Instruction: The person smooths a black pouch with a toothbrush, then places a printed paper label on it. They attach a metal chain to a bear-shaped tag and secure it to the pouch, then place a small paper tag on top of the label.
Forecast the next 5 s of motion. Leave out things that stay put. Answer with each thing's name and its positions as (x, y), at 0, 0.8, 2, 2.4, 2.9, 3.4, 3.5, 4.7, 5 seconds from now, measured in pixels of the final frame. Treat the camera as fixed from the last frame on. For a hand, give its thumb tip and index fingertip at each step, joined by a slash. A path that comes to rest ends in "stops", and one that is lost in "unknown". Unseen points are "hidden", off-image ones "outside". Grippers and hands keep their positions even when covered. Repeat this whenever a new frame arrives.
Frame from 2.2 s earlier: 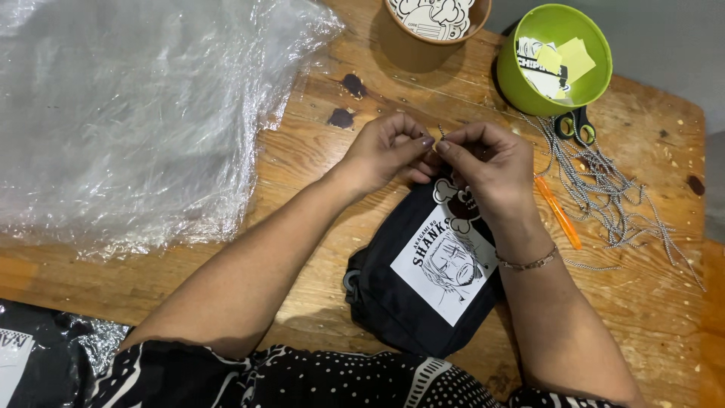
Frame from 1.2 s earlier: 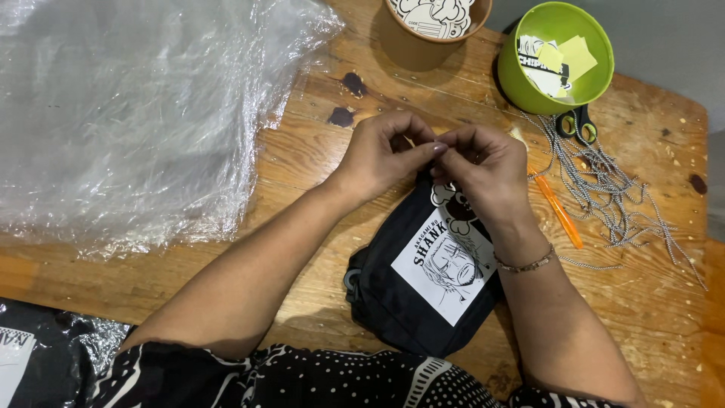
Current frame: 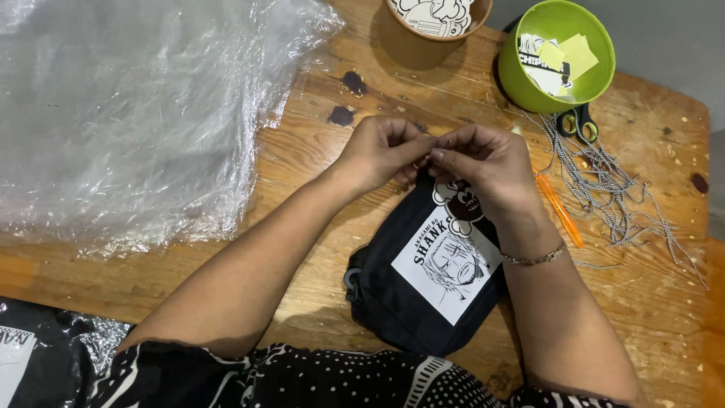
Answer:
left hand: (434, 144)/(428, 151) (439, 157)/(439, 155) (438, 161)/(443, 136) (432, 158)/(434, 133) (431, 160)/(435, 140) (433, 147)/(441, 146) (434, 146)/(440, 147) (423, 137)/(426, 140) (421, 128)/(423, 132)
right hand: (433, 154)/(440, 144) (441, 151)/(444, 143) (441, 139)/(434, 136) (445, 145)/(443, 139) (445, 146)/(444, 136) (441, 147)/(432, 147) (440, 147)/(431, 147) (443, 152)/(441, 146) (444, 176)/(441, 165)

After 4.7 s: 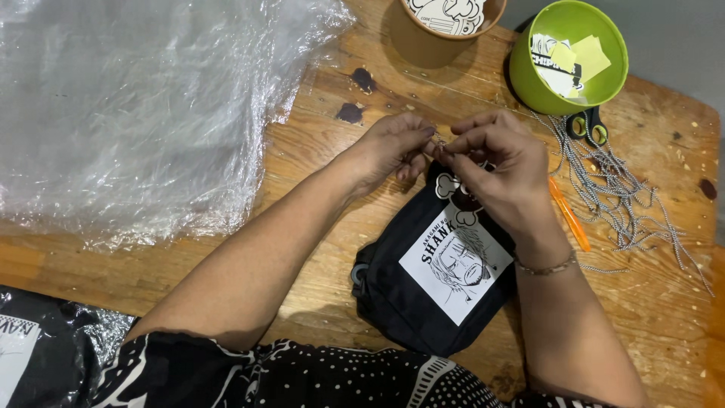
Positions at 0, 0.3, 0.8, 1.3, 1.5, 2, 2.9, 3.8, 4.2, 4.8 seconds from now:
black pouch with Shanks print: (437, 264) (437, 264) (437, 264) (437, 264) (437, 264) (437, 264) (437, 264) (447, 229) (421, 202) (412, 188)
skull and crossbones tag: (466, 194) (465, 194) (467, 192) (469, 193) (469, 193) (469, 192) (471, 190) (475, 178) (469, 174) (456, 186)
short metal ball chain: (438, 145) (441, 148) (446, 156) (447, 155) (449, 154) (457, 160) (468, 157) (478, 149) (484, 140) (483, 132)
left hand: (433, 136)/(435, 140) (430, 127)/(432, 131) (435, 133)/(437, 136) (439, 136)/(441, 135) (437, 135)/(439, 135) (451, 158)/(444, 157) (449, 145)/(442, 135) (437, 234)/(421, 125) (450, 236)/(434, 145) (451, 218)/(444, 143)
right hand: (453, 152)/(452, 146) (453, 176)/(451, 165) (464, 142)/(453, 129) (456, 160)/(455, 157) (462, 155)/(459, 157) (459, 160)/(457, 159) (468, 149)/(466, 145) (492, 214)/(485, 143) (466, 202)/(465, 162) (486, 186)/(476, 166)

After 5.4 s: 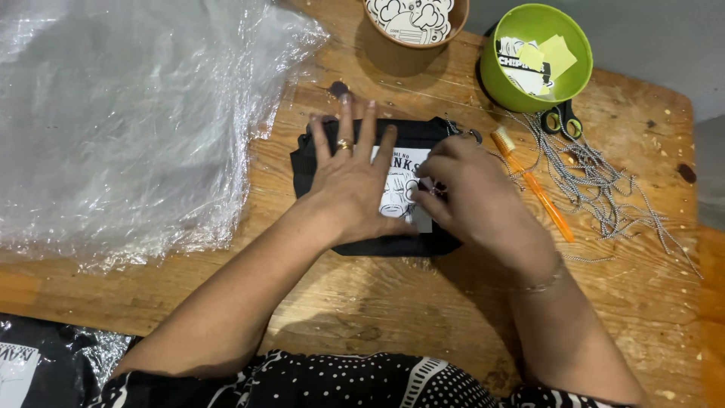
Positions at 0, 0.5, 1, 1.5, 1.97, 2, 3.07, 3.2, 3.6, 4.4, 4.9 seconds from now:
black pouch with Shanks print: (383, 187) (386, 184) (389, 180) (389, 178) (390, 179) (390, 179) (392, 175) (388, 177) (394, 174) stops
skull and crossbones tag: (434, 195) (440, 197) (449, 194) (454, 189) (459, 184) stops
left hand: (418, 232)/(394, 126) (420, 219)/(401, 122) (428, 179)/(397, 123) (399, 162)/(389, 116) (396, 164)/(393, 118) (396, 162)/(398, 119) (426, 187)/(422, 142) (432, 179)/(428, 144) (507, 107)/(499, 95) (523, 50)/(521, 51) (532, 25)/(529, 38)
right hand: (415, 195)/(423, 180) (423, 178)/(431, 163) (422, 199)/(431, 161) (391, 172)/(404, 129) (396, 170)/(404, 138) (396, 170)/(403, 142) (525, 75)/(524, 56) (531, 72)/(525, 58) (522, 91)/(517, 65) (566, 49)/(547, 44) (575, 52)/(548, 38)

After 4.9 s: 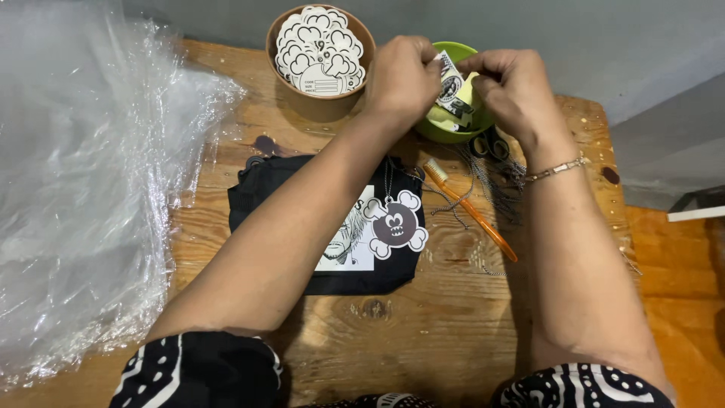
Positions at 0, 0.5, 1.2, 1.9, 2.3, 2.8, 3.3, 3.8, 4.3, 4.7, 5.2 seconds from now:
small NAWRI paper label: (449, 75) (460, 70) (450, 88) (345, 180) (336, 210) (323, 248) (304, 264) (294, 274) (292, 272) stops
left hand: (438, 62)/(438, 75) (453, 61)/(457, 61) (434, 72)/(444, 69) (330, 183)/(344, 175) (321, 207)/(333, 195) (302, 241)/(312, 232) (277, 243)/(280, 229) (278, 265)/(281, 229) (277, 263)/(282, 230) (278, 258)/(285, 228) (269, 268)/(280, 232)
right hand: (483, 82)/(457, 71) (456, 76)/(466, 62) (460, 79)/(462, 76) (381, 171)/(383, 168) (369, 216)/(367, 205) (351, 240)/(346, 235) (333, 259)/(328, 253) (322, 270)/(318, 260) (316, 272)/(310, 255) (306, 272)/(301, 259) (313, 273)/(308, 259)

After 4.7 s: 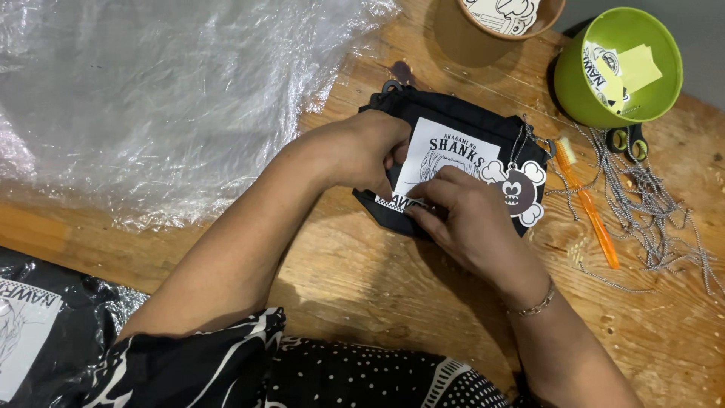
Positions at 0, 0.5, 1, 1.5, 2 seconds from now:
black pouch with Shanks print: (447, 168) (447, 168) (447, 168) (451, 190) (444, 204)
skull and crossbones tag: (514, 192) (514, 192) (514, 192) (495, 234) (475, 263)
short metal ball chain: (521, 144) (521, 144) (517, 176) (513, 206) (509, 235)
small NAWRI paper label: (398, 203) (400, 204) (399, 206) (393, 204) (388, 188)
left hand: (387, 188)/(400, 161) (377, 195)/(396, 164) (402, 187)/(407, 163) (408, 160)/(391, 146) (394, 110)/(372, 142)
right hand: (413, 210)/(412, 196) (421, 213)/(419, 199) (483, 165)/(476, 159) (521, 169)/(522, 171) (498, 179)/(508, 176)

